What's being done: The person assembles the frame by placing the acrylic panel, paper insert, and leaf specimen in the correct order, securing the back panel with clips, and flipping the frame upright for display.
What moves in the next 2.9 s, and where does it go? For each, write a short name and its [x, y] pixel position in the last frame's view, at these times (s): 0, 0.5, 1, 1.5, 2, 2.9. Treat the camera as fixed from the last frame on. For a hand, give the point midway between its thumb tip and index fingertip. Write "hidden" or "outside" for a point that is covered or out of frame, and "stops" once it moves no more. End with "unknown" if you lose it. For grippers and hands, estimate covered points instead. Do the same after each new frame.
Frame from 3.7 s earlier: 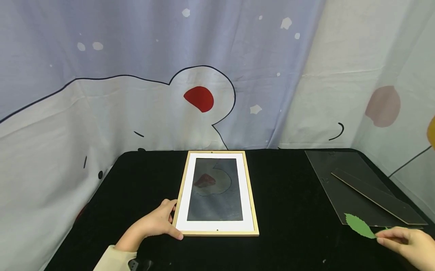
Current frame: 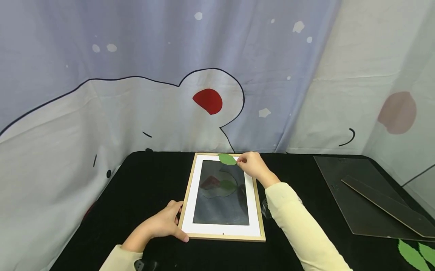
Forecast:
green serrated leaf: [227, 160] [223, 160] [223, 163] [222, 165] [222, 167] [221, 169]
right hand: [235, 163] [231, 164] [231, 166] stops

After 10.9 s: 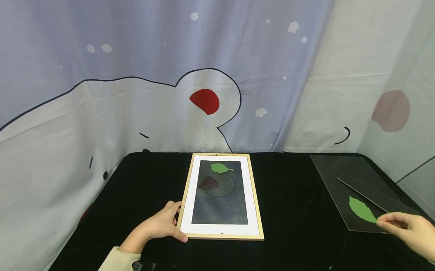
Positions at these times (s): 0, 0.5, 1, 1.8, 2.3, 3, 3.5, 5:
green serrated leaf: [362, 210] [336, 200] [315, 192] [288, 183] [274, 180] [257, 179] [246, 177] [226, 176]
right hand: [371, 219] [345, 209] [323, 200] [296, 190] [283, 186] [266, 184] [256, 182] [234, 179]

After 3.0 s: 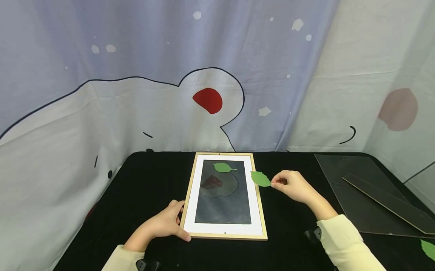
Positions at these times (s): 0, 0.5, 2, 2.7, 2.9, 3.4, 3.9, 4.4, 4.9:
green serrated leaf: [260, 179] [249, 176] [229, 175] [225, 177] [226, 177] [226, 180] stops
right hand: [269, 184] [259, 182] [237, 179] [235, 180] [235, 181] [234, 182] stops

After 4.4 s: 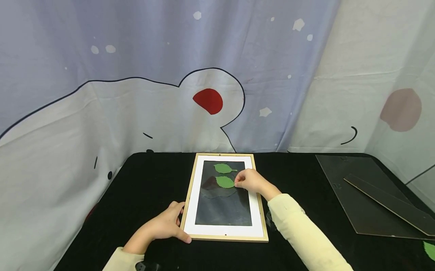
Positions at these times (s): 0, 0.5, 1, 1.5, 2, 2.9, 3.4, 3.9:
right hand: [234, 184] [233, 185] [234, 181] [246, 176] [266, 180] [320, 198] [348, 203] [365, 208]

